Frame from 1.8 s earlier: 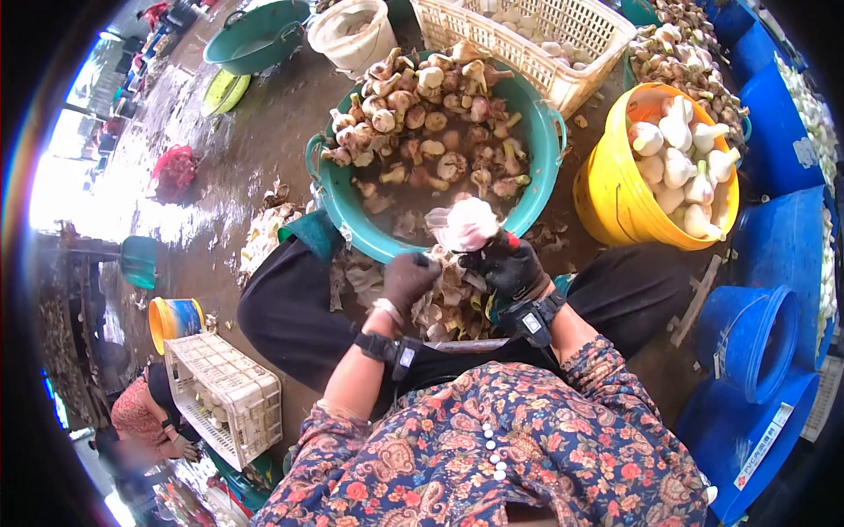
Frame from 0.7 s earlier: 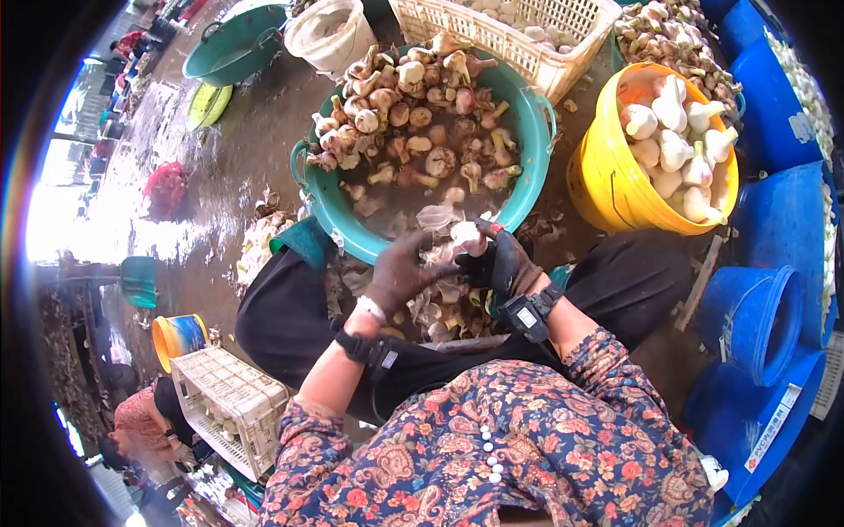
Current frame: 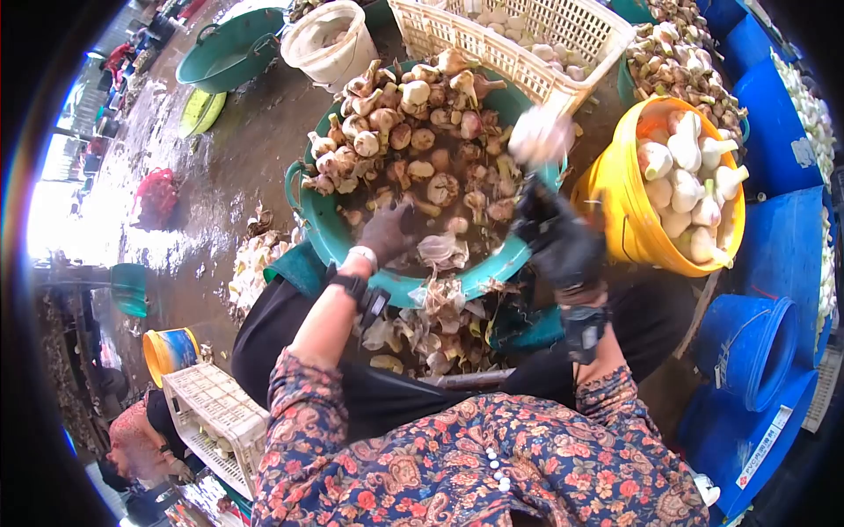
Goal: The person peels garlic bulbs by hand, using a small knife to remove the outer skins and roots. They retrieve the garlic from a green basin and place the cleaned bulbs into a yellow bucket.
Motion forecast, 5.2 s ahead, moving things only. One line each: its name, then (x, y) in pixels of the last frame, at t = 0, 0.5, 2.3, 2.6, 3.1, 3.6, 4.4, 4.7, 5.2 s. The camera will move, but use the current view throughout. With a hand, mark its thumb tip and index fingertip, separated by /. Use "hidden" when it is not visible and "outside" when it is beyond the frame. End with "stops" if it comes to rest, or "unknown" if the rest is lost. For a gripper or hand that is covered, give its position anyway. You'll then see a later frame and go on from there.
small knife with red band: (495, 263) (489, 253) (474, 279) (467, 294) (457, 297) (492, 257) (491, 258) (488, 260) (481, 265)
small purple garlic bulb: hidden (444, 236) (447, 291) (448, 302) (443, 289) (462, 270) (461, 270) (510, 27) hidden
left hand: (417, 237)/(411, 207) (453, 248)/(449, 232) (408, 276)/(410, 262) (436, 301)/(434, 297) (425, 288)/(428, 287) (441, 319)/(426, 315) (409, 249)/(385, 245) (416, 211)/(399, 217) (477, 289)/(466, 248)
right hand: (581, 194)/(540, 187) (480, 245)/(490, 259) (454, 283)/(441, 272) (450, 288)/(438, 276) (450, 290)/(439, 275) (476, 248)/(474, 256) (484, 250)/(470, 263) (595, 141)/(533, 139) (473, 253)/(478, 263)

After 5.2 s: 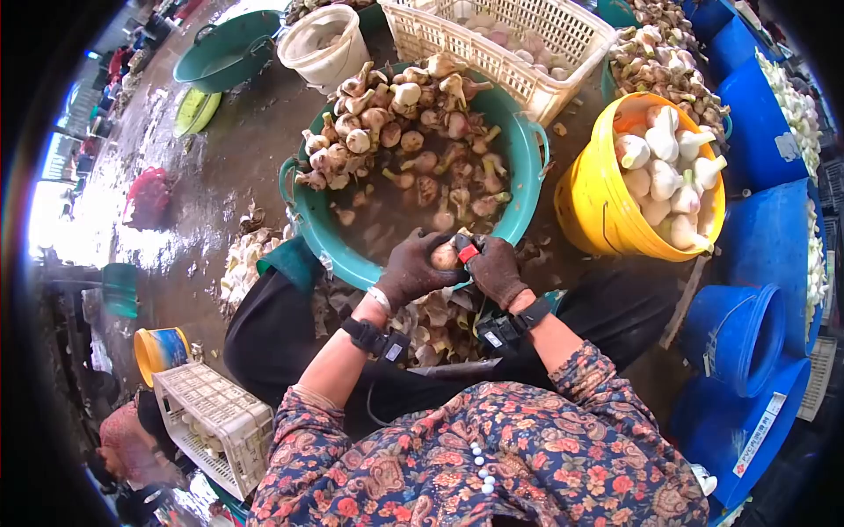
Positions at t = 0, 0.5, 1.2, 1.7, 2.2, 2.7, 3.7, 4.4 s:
small knife with red band: (467, 252) (481, 257) (453, 299) (498, 245) (516, 229) (479, 235) (461, 259) (468, 253)
round white garlic bulb: (446, 256) (455, 270) (433, 268) (476, 253) (477, 231) hidden hidden hidden
long-stemmed garlic bulb: hidden hidden hidden hidden hidden (452, 240) (448, 269) (435, 256)
left hand: (463, 274)/(452, 235) (469, 292)/(447, 245) (410, 268)/(413, 256) (405, 330)/(405, 326) (437, 236)/(418, 229) (464, 253)/(455, 224) (443, 281)/(439, 266) (406, 264)/(418, 255)
right hand: (459, 239)/(464, 250) (452, 286)/(447, 254) (441, 298)/(432, 252) (475, 262)/(470, 246) (508, 217)/(485, 219) (476, 227)/(485, 233) (444, 260)/(452, 275) (448, 254)/(447, 241)

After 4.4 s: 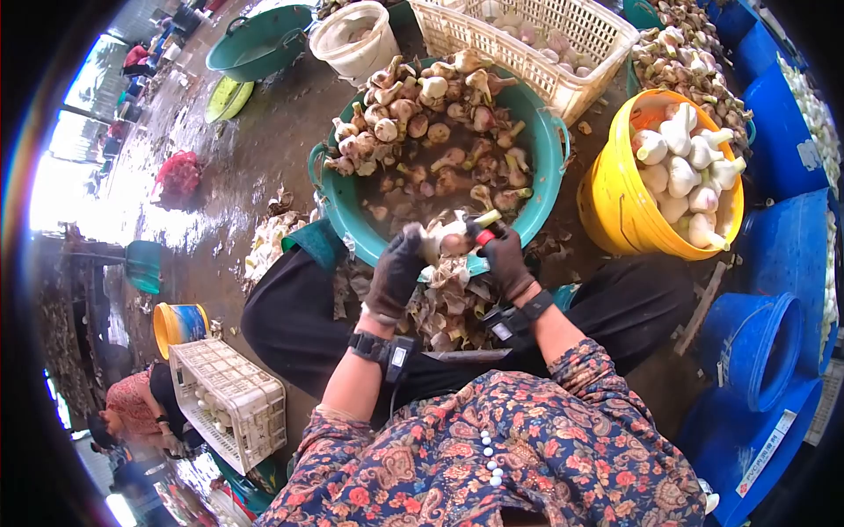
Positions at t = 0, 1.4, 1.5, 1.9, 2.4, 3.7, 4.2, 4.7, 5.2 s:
small knife with red band: (484, 237) (589, 200) (555, 201) (501, 221) (499, 232) (506, 224) (515, 224) (555, 213) (500, 246)
long-stemmed garlic bulb: (454, 240) (704, 158) (682, 177) stops
small white garlic bulb: hidden hidden (484, 190) (482, 221) (472, 233) (482, 232) (496, 233) hidden hidden
slender garlic bulb: hidden hidden hidden hidden hidden hidden hidden (498, 221) (481, 247)
left hand: (423, 242)/(435, 236) (477, 206)/(488, 186) (482, 205)/(491, 184) (496, 231)/(495, 212) (480, 251)/(474, 220) (447, 275)/(435, 269) (434, 286)/(427, 276) (497, 231)/(493, 222) (495, 260)/(488, 240)
right hand: (464, 237)/(464, 224) (595, 178)/(543, 181) (557, 180)/(525, 197) (497, 212)/(502, 216) (479, 228)/(473, 232) (496, 211)/(495, 225) (510, 210)/(501, 222) (552, 189)/(529, 215) (494, 238)/(504, 244)

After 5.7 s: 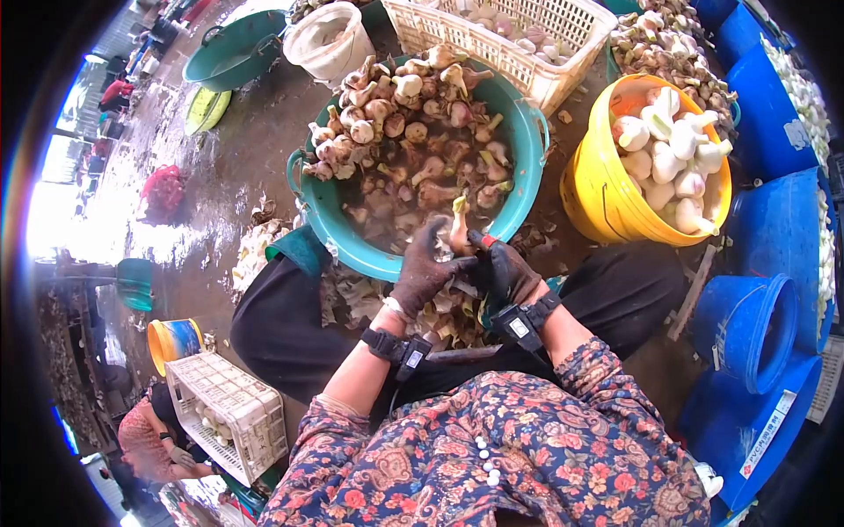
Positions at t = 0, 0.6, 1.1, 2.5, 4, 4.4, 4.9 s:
small knife with red band: (487, 241) (476, 247) (458, 276) (485, 243) (475, 236) (487, 224) (461, 242)
slender garlic bulb: (460, 237) (459, 264) (432, 254) (471, 258) hidden hidden hidden
large purple-streaked garlic bulb: hidden hidden hidden hidden (448, 230) (451, 238) (444, 248)
left hand: (473, 267)/(457, 229) (445, 275)/(447, 257) (416, 259)/(420, 246) (467, 268)/(462, 259) (462, 247)/(449, 221) (442, 239)/(449, 228) (442, 255)/(438, 249)
right hand: (463, 251)/(453, 243) (458, 252)/(445, 272) (443, 269)/(440, 241) (479, 236)/(469, 248) (469, 221)/(477, 235) (477, 213)/(457, 229) (449, 237)/(445, 236)

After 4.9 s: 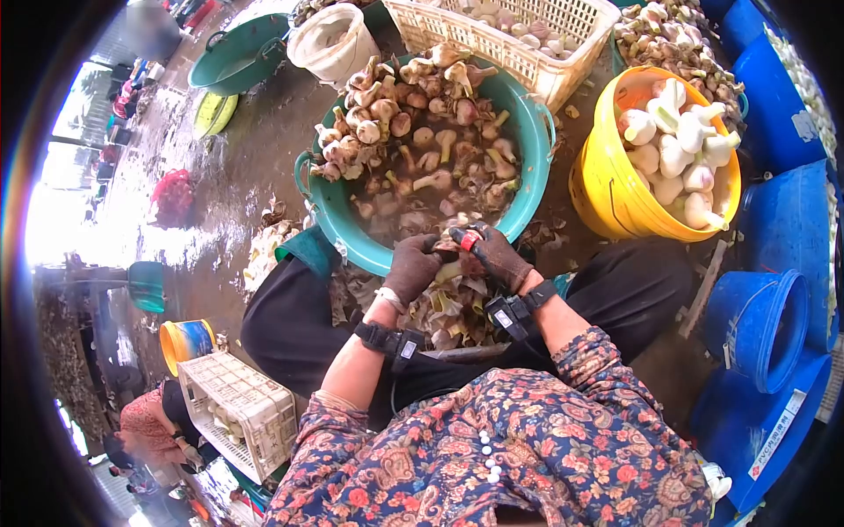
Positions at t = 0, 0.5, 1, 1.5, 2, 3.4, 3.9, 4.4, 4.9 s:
small knife with red band: (468, 240) (474, 248) (469, 245) (482, 224) (471, 243) (510, 212) (513, 209) (631, 192) (486, 247)
large purple-streaked garlic bulb: (451, 246) (456, 240) (438, 251) (451, 235) (439, 250) (473, 229) (482, 228) (669, 178) (667, 183)
pale pink garlic bulb: hidden hidden hidden hidden hidden hidden hidden (455, 187) (457, 250)
left hand: (449, 254)/(445, 247) (433, 254)/(434, 228) (419, 248)/(420, 235) (443, 273)/(410, 224) (423, 241)/(428, 224) (418, 333)/(407, 317) (441, 198)/(440, 189) (453, 189)/(458, 183) (468, 271)/(459, 231)
right hand: (456, 236)/(452, 235) (456, 249)/(451, 211) (451, 248)/(446, 228) (468, 215)/(465, 210) (459, 239)/(455, 242) (497, 200)/(482, 206) (506, 196)/(510, 196) (617, 166)/(642, 157) (475, 235)/(482, 248)

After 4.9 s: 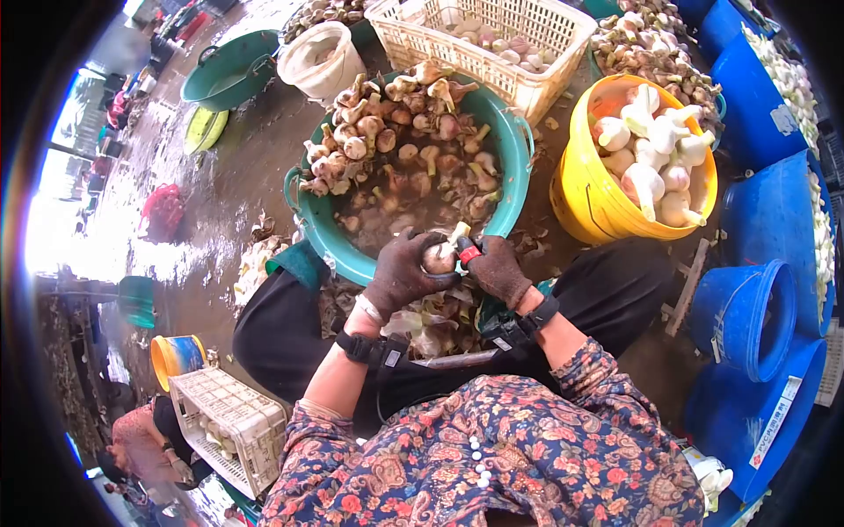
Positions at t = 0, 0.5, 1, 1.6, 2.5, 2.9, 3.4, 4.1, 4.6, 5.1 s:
small knife with red band: (468, 254) (470, 244) (459, 276) (451, 281) (467, 246) (483, 236) (479, 240) (466, 234) (465, 241) (454, 253)
pale pink garlic bulb: (440, 257) (451, 258) (392, 238) (415, 262) (435, 260) (451, 247) (460, 255) hidden hidden hidden
small brownish garlic bulb: hidden hidden hidden hidden hidden hidden hidden (447, 237) (429, 242) (431, 258)
left hand: (451, 276)/(442, 238) (454, 276)/(429, 227) (404, 269)/(403, 262) (405, 269)/(404, 248) (420, 263)/(413, 249) (357, 294)/(362, 285) (434, 231)/(421, 226) (457, 252)/(449, 226) (437, 256)/(432, 232) (435, 260)/(431, 248)
right hand: (458, 242)/(465, 255) (443, 264)/(437, 248) (443, 274)/(430, 259) (429, 282)/(422, 242) (453, 238)/(439, 242) (464, 232)/(445, 236) (470, 236)/(474, 238) (458, 225)/(466, 239) (453, 226)/(443, 247) (437, 246)/(438, 261)

